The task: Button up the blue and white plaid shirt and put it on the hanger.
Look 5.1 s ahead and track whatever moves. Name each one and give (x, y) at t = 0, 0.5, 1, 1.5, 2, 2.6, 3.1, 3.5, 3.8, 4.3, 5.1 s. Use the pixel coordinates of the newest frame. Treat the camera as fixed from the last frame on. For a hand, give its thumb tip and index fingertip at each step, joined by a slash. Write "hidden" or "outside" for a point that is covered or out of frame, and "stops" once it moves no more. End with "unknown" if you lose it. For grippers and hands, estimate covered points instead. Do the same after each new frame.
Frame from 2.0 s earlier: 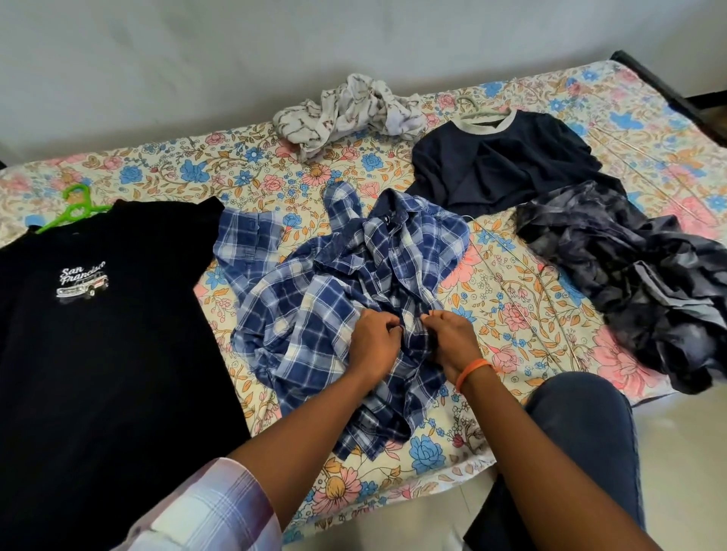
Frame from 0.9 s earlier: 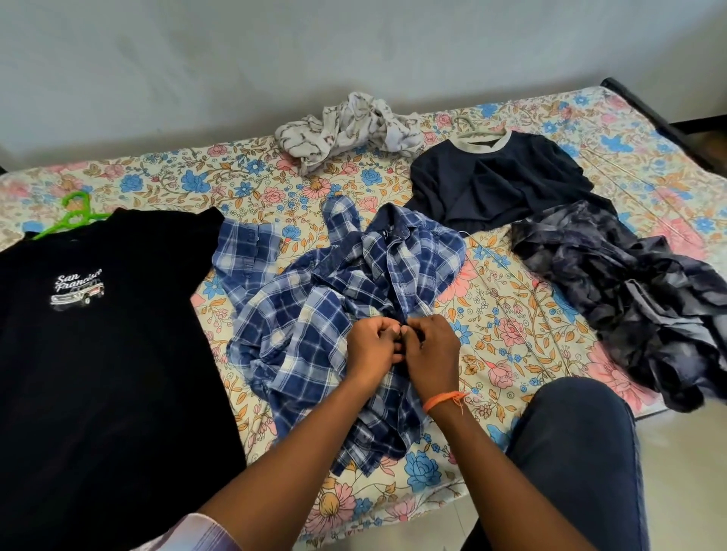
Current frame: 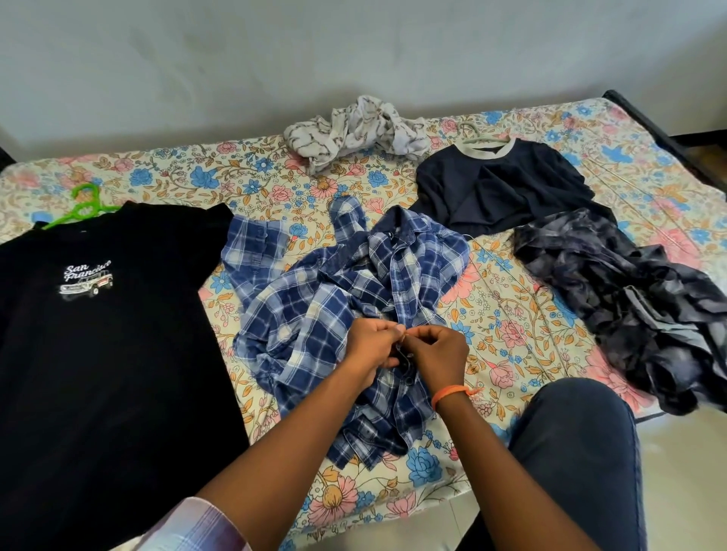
left hand: (402, 329)/(403, 332) (399, 332)/(401, 348) (397, 338)/(399, 350) (402, 336)/(406, 340) (406, 314)/(408, 312) (404, 310)/(408, 314) (404, 306)/(409, 309) (402, 305)/(405, 307) (402, 306)/(406, 307) (399, 306)/(404, 307) (398, 308)/(398, 308)
right hand: (400, 337)/(403, 337) (415, 340)/(407, 357) (415, 342)/(412, 340) (412, 315)/(416, 318) (419, 316)/(424, 322) (420, 310)/(422, 318) (417, 306)/(414, 313) (413, 306)/(413, 309) (414, 305)/(413, 308) (409, 311)/(404, 305) (402, 311)/(405, 310)

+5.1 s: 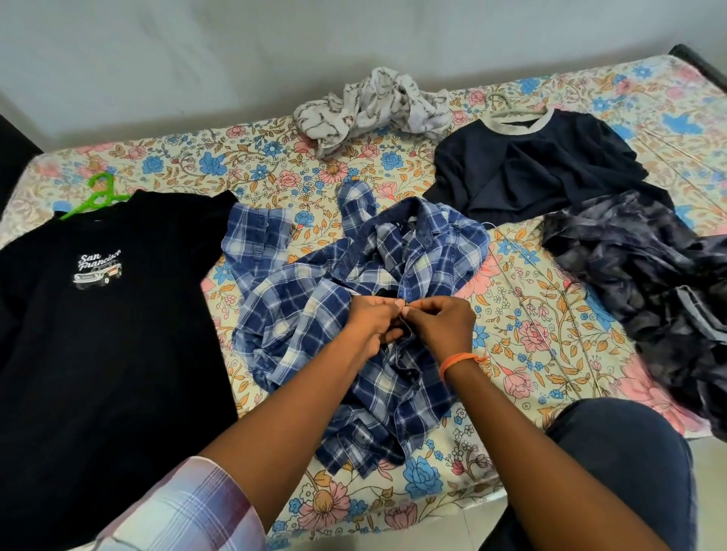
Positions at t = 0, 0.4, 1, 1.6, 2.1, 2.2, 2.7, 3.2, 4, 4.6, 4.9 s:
left hand: (401, 305)/(402, 306) (404, 302)/(401, 297) (402, 305)/(401, 299) (403, 296)/(400, 292) (426, 344)/(412, 297) (425, 346)/(413, 301) (409, 301)/(418, 306) (411, 307)/(413, 317) (399, 306)/(397, 316) (399, 292)/(400, 304) (399, 279)/(401, 287)
right hand: (405, 309)/(408, 309) (404, 307)/(417, 301) (406, 305)/(408, 300) (406, 299)/(407, 300) (414, 289)/(427, 292) (417, 291)/(427, 292) (420, 302)/(423, 302) (418, 304)/(415, 299) (414, 303)/(420, 313) (414, 281)/(416, 290) (424, 274)/(423, 280)

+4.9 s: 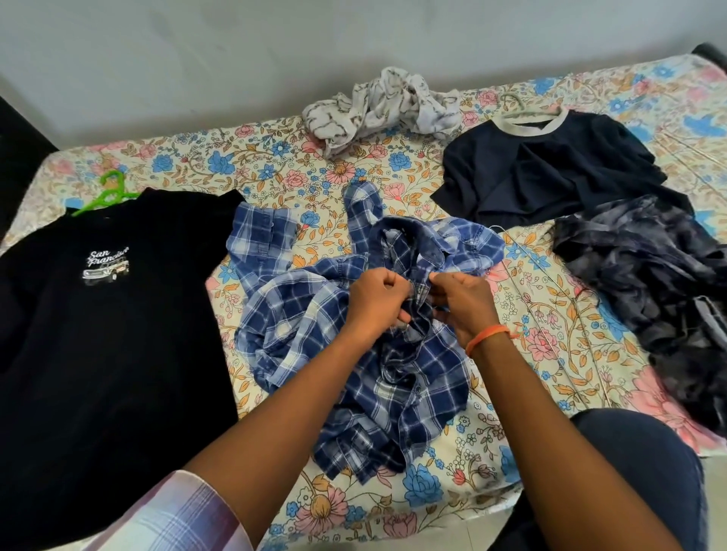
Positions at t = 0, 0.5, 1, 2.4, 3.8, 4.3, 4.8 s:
blue and white plaid shirt: (348, 322) (350, 321) (350, 322) (348, 323) (353, 321) (372, 333) (366, 338)
left hand: (402, 282)/(404, 290) (402, 288)/(403, 301) (402, 283)/(405, 303) (398, 286)/(406, 295) (424, 322)/(422, 301) (389, 260)/(371, 267) (376, 234)/(353, 252)
right hand: (428, 278)/(428, 284) (418, 292)/(420, 294) (417, 289)/(427, 302) (405, 295)/(409, 290) (522, 299)/(535, 290) (554, 309)/(569, 300) (546, 325)/(561, 303)

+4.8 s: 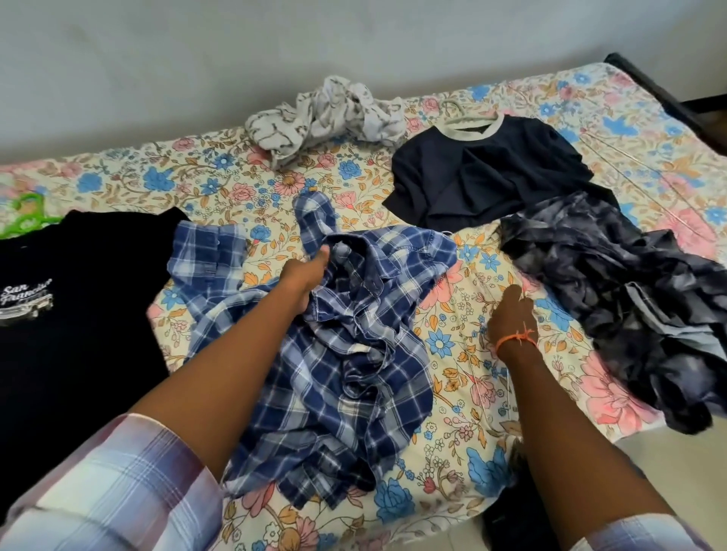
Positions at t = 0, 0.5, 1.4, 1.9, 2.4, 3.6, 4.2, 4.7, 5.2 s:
blue and white plaid shirt: (327, 352) (321, 357) (269, 382) (226, 330) (209, 349) (234, 340) (258, 350) (302, 360) (319, 342)
thin metal wire hanger: (513, 307) (509, 302) outside (163, 143) (195, 160) (203, 205) (281, 228) (367, 288) (392, 278)
left hand: (328, 245)/(308, 265) (305, 238)/(298, 242) (273, 172)/(266, 176) outside/(102, 13) (81, 32)/(81, 4) (212, 130)/(221, 85) (218, 183)/(184, 217) (260, 317)/(234, 321) (213, 265)/(167, 280)
right hand: (501, 321)/(512, 299) (505, 291)/(510, 298) (422, 39)/(415, 108) (309, 176)/(349, 187) (322, 211)/(358, 220) (263, 107)/(260, 61) (384, 180)/(418, 215) (407, 255)/(443, 276) (421, 256)/(437, 261)

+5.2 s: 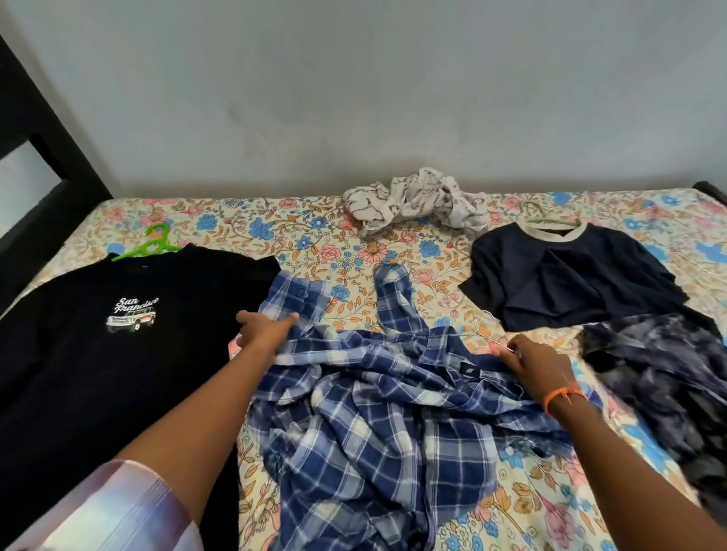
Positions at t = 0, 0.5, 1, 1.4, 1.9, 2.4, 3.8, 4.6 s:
blue and white plaid shirt: (381, 415) (394, 429) (391, 439) (389, 452) (375, 481) (373, 480) (358, 510) (364, 498)
thin metal wire hanger: (468, 366) (474, 382) stops
left hand: (298, 316)/(253, 320) (371, 402)/(367, 405) (365, 490)/(371, 459) (373, 443)/(381, 392) (375, 449)/(391, 431) (358, 462)/(384, 448) (373, 494)/(369, 494) (368, 454)/(346, 479)
right hand: (498, 348)/(515, 357) (470, 332)/(468, 348) (414, 439)/(423, 411) (415, 440)/(406, 412) (392, 447)/(387, 437) (383, 461)/(384, 457) (359, 522)/(382, 459) (354, 500)/(384, 471)

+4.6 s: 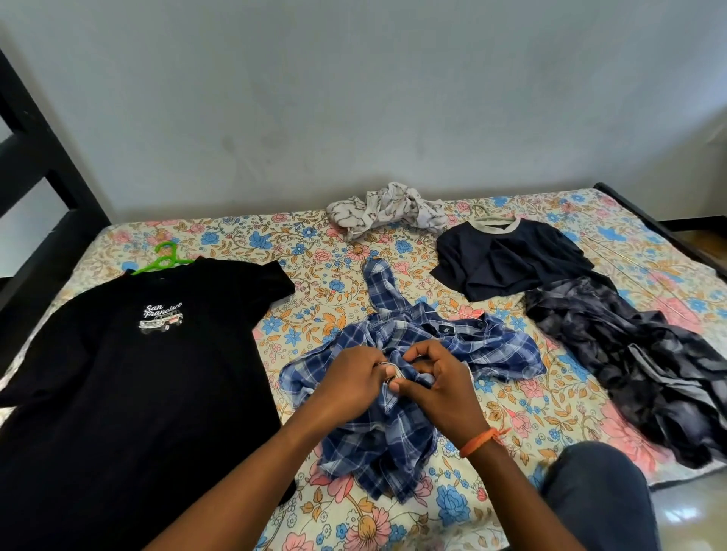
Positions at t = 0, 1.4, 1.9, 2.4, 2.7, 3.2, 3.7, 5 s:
blue and white plaid shirt: (394, 386) (393, 386) (392, 380) (392, 387) (395, 369) (403, 348) (389, 358) (380, 376)
left hand: (392, 362)/(379, 381) (389, 341)/(384, 332) (406, 337)/(403, 320) (366, 337)/(365, 340) (350, 307)/(353, 309) (478, 239)/(469, 251) (437, 321)/(464, 307) (414, 288)/(396, 274)
right hand: (389, 386)/(405, 363) (470, 322)/(484, 315) (420, 319)/(423, 326) (387, 290)/(398, 288) (504, 258)/(514, 265) (499, 251)/(507, 254) (448, 287)/(442, 269) (464, 290)/(447, 290)

